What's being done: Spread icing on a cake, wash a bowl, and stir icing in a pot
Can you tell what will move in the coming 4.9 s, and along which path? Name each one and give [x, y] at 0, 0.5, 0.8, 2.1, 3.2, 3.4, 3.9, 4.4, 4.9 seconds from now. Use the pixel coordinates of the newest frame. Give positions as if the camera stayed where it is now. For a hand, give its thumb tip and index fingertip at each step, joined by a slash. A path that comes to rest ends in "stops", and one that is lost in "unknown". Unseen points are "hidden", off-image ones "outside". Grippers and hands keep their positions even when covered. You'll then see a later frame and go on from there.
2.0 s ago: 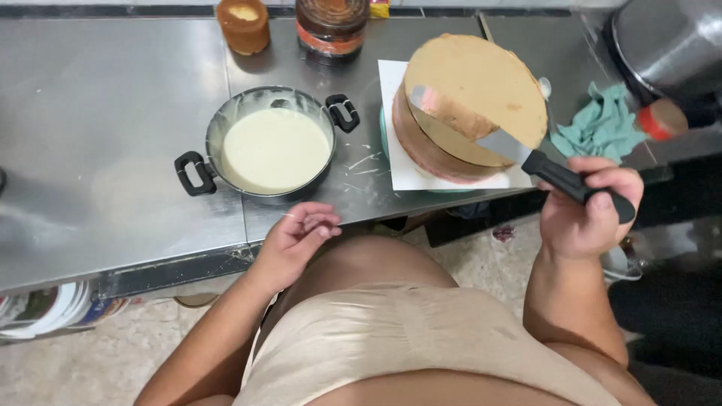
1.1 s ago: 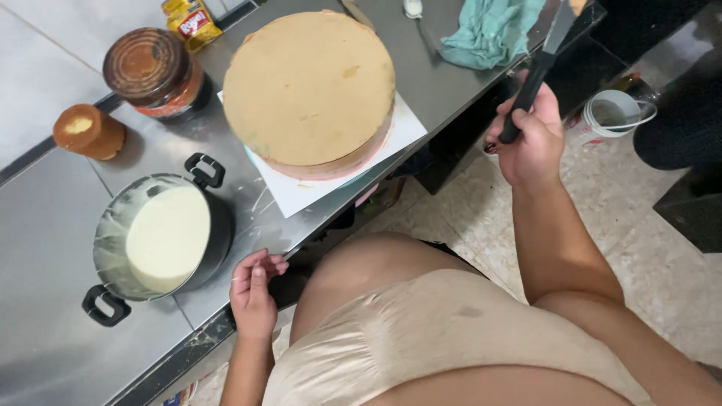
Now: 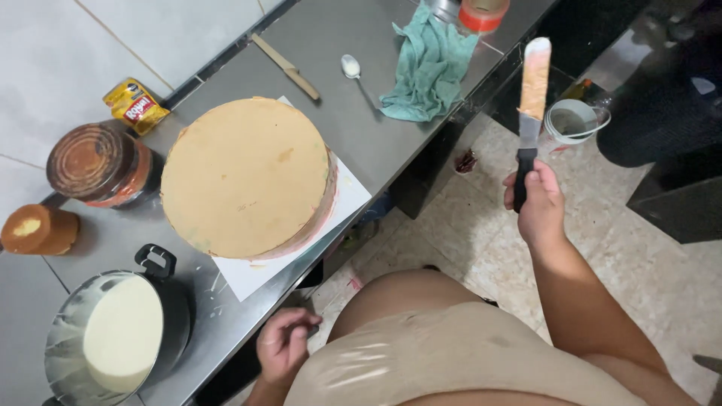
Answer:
icing spatula with black handle: [529, 130] [632, 128] [702, 102] [636, 45] [637, 60] [638, 60] [636, 63] [640, 60] [641, 68]
metal spoon: [360, 83] [360, 83] [364, 77] [395, 60] stops
left hand: [301, 328]/[303, 315] [420, 127]/[401, 119] [378, 89]/[359, 103] [386, 83]/[360, 77] [390, 72]/[359, 70] [398, 71]/[374, 83] [361, 85]/[353, 81] [372, 88]/[364, 81] [385, 105]/[378, 106]
right hand: [532, 172]/[524, 159] [638, 167]/[630, 166] [697, 141]/[691, 145] [653, 73]/[640, 82] [653, 86]/[635, 98] [653, 87]/[636, 98] [653, 90]/[637, 99] [655, 89]/[639, 99] [659, 96]/[644, 108]

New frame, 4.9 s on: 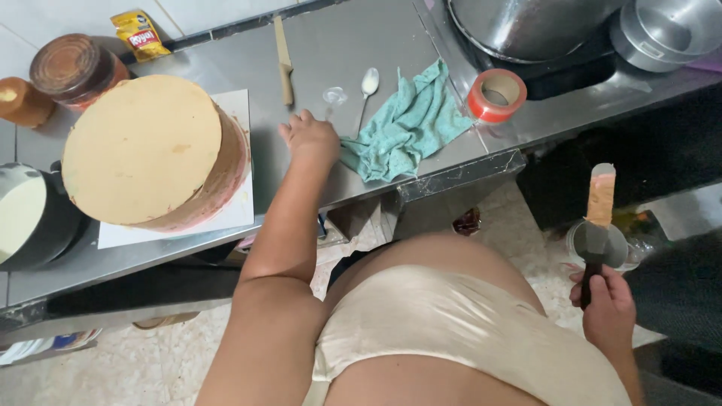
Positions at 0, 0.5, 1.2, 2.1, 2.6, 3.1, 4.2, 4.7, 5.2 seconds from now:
icing spatula with black handle: [597, 238] [573, 245] [471, 246] [363, 275] [362, 261] [361, 269] [378, 271] [393, 273] [417, 289]
left hand: [325, 137]/[328, 135] [355, 159]/[341, 158] [160, 293]/[141, 281] [127, 278]/[78, 241] [120, 271]/[74, 235] [130, 268]/[102, 239] [101, 266]/[76, 245] [134, 238]/[103, 232] [117, 260]/[84, 257]
right hand: [596, 277]/[577, 280] [577, 282]/[567, 283] [463, 281]/[460, 273] [355, 309]/[349, 301] [357, 300]/[350, 297] [353, 307]/[349, 295] [372, 310]/[362, 312] [381, 315]/[380, 302] [403, 330]/[403, 313]

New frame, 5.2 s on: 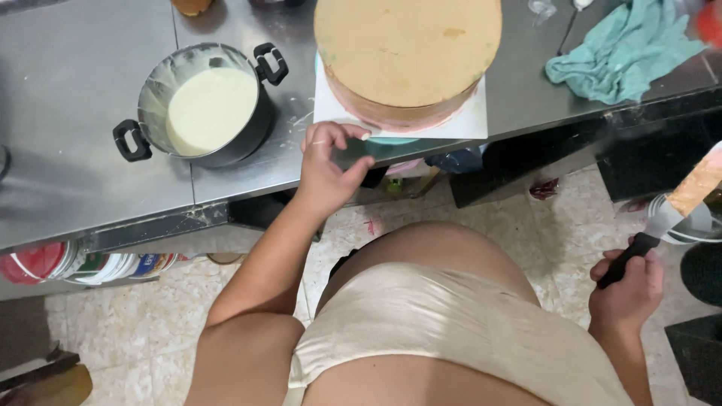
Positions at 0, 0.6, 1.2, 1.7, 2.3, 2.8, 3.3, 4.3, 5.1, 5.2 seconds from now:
icing spatula with black handle: [663, 219] outside outside outside outside outside outside outside outside outside
teal cloth: [623, 52] [623, 52] [623, 52] [579, 29] hidden hidden hidden hidden hidden hidden
left hand: [370, 158]/[343, 150] outside outside [560, 76]/[553, 70] outside outside outside outside outside outside
right hand: [635, 260]/[633, 243] outside/[720, 280] outside outside outside outside outside unknown

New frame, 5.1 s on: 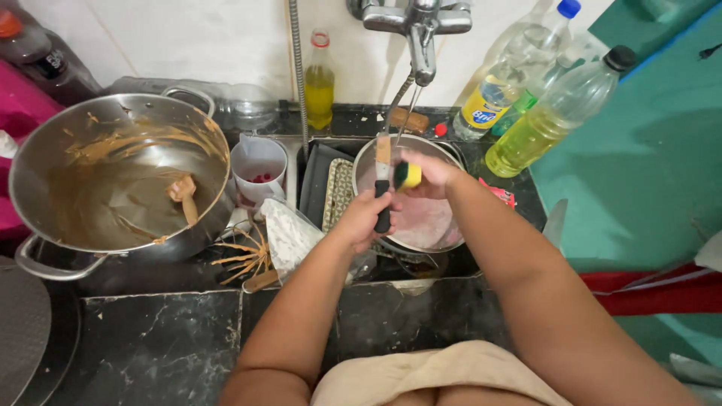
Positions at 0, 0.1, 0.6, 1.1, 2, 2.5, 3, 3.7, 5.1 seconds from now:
icing spatula with black handle: [382, 178] [386, 178] [390, 184] [389, 182] [398, 161] [412, 158] [386, 164] [386, 203] [455, 214]
yellow and green sponge: [407, 175] [401, 176] [390, 156] [398, 150] [401, 172] stops
left hand: [392, 192]/[395, 199] [394, 191]/[398, 204] [401, 206]/[400, 208] [393, 212]/[392, 227] [426, 174]/[417, 184] [429, 96]/[414, 104] [388, 41]/[383, 27] [435, 199]/[405, 211] outside/[297, 375]
right hand: [393, 157]/[392, 171] [388, 148]/[385, 166] [365, 152]/[384, 150] [381, 136]/[394, 144] [391, 122]/[387, 119] [418, 116]/[409, 114] [389, 127]/[385, 120] [391, 171]/[398, 159] [442, 195]/[441, 202]

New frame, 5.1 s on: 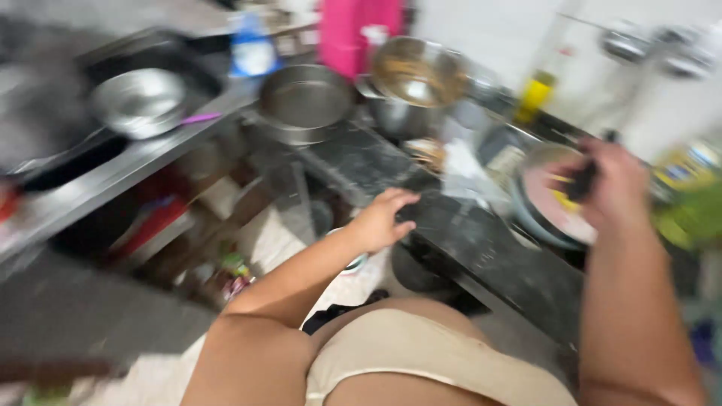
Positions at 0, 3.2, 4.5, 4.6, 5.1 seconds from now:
icing spatula with black handle: [587, 175] outside hidden hidden hidden
left hand: [409, 227]/[416, 197] outside outside unknown
right hand: [586, 144]/[582, 149] outside outside outside outside

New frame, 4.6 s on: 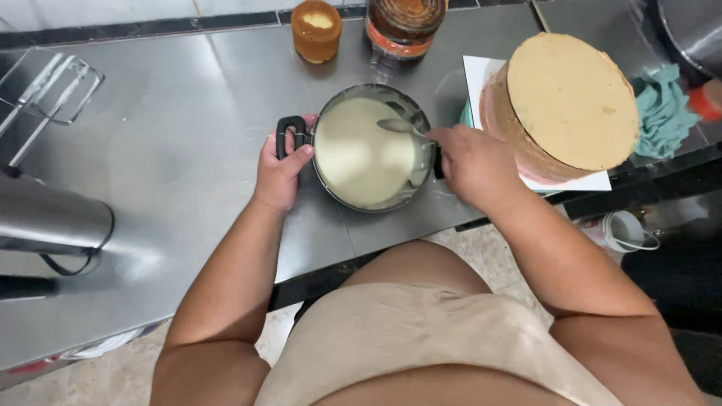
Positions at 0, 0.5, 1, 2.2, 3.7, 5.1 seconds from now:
metal spoon: [414, 131] [361, 168] [376, 184] [404, 133] [409, 187] [426, 188]
black two-handled pot of white icing: [371, 148] [370, 147] [372, 149] [385, 161] stops
left hand: [324, 141]/[293, 147] [317, 138]/[285, 144] [317, 149]/[303, 138] [326, 155]/[313, 146] [330, 154]/[315, 153] [332, 155]/[315, 155]
right hand: [446, 153]/[435, 139] [390, 171]/[382, 166] [396, 175]/[389, 180] [410, 135]/[410, 132] [419, 176]/[417, 172] [439, 179]/[442, 181]

